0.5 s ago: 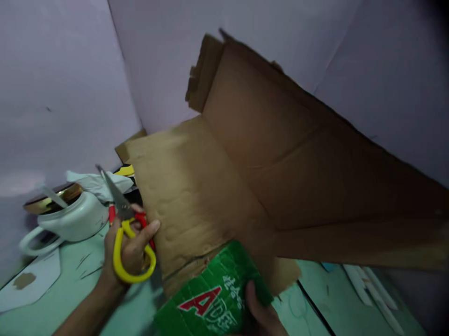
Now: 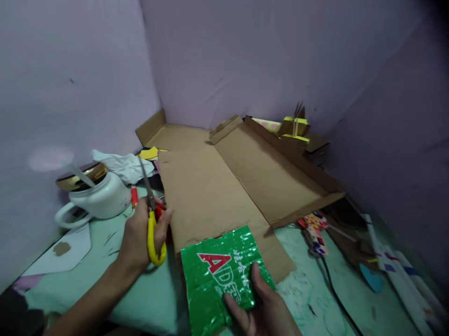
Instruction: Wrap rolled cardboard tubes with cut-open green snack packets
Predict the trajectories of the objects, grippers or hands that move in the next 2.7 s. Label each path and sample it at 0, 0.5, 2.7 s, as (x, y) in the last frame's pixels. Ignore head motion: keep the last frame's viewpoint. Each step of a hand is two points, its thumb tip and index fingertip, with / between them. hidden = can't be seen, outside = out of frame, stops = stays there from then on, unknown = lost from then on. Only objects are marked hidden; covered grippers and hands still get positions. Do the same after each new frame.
red and yellow scissors: (152, 211) (143, 221) (144, 219)
green snack packet: (223, 278) (227, 273) (190, 270)
flattened cardboard box: (239, 187) (238, 187) (248, 196)
left hand: (171, 207)/(161, 205) (153, 223)/(145, 214) (191, 234)/(188, 217)
right hand: (248, 258)/(235, 262) (248, 258)/(236, 262) (277, 296)/(265, 281)

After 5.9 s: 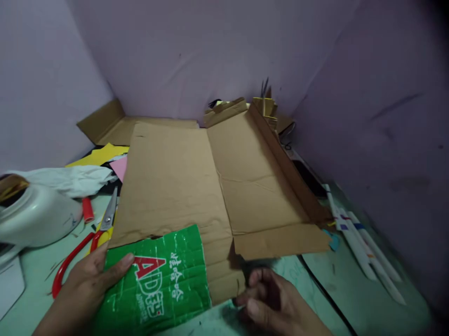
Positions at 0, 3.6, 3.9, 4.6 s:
flattened cardboard box: (217, 187) (208, 185) stops
black pen: (247, 273) (199, 301) (203, 302) (242, 307)
left hand: (144, 246)/(137, 229) (118, 269)/(105, 259) (166, 282)/(176, 244) (187, 278)/(199, 248)
right hand: (248, 298)/(252, 293) (195, 292)/(188, 295) (199, 292)/(186, 291) (218, 278)/(213, 279)

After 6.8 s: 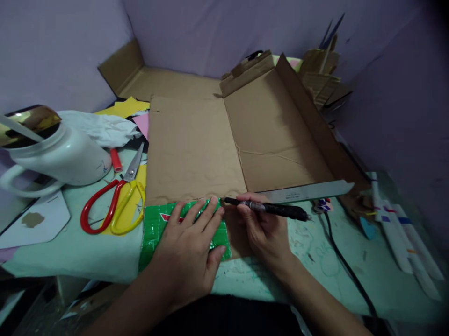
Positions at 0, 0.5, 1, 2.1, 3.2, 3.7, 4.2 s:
black pen: (267, 208) (268, 207) (269, 207) (263, 210) (265, 224) (273, 253) (291, 308)
left hand: (226, 246)/(225, 213) (221, 253)/(218, 213) (219, 252)/(215, 213) (218, 242)/(225, 212) stops

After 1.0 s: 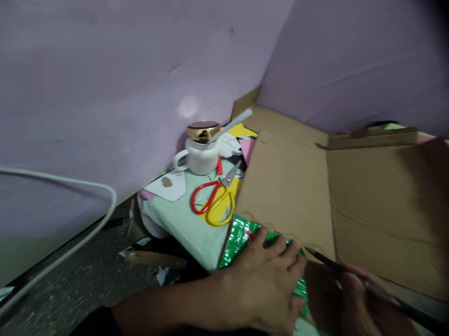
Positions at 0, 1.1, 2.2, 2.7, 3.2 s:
black pen: (375, 290) (381, 292) (382, 310) outside outside
left hand: (307, 301)/(306, 257) (294, 287)/(306, 260) (294, 286)/(301, 260) (294, 286)/(303, 261) (298, 289)/(303, 261)
right hand: (339, 273)/(338, 268) (344, 269)/(344, 260) (342, 277)/(341, 266) (349, 310)/(351, 297) outside

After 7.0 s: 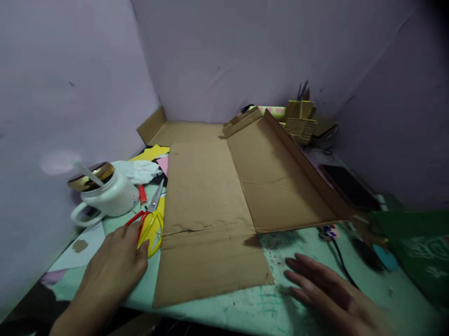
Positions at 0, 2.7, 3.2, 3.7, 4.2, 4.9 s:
red and yellow scissors: (147, 217) hidden (236, 207) (237, 209) stops
flattened cardboard box: (239, 189) (369, 98) (343, 93) (342, 95) (342, 96) (337, 92)
right hand: (294, 274)/(287, 258) (311, 133)/(326, 136) (295, 141)/(303, 144) (297, 138)/(310, 141) (296, 140)/(306, 141) (289, 144)/(304, 141)

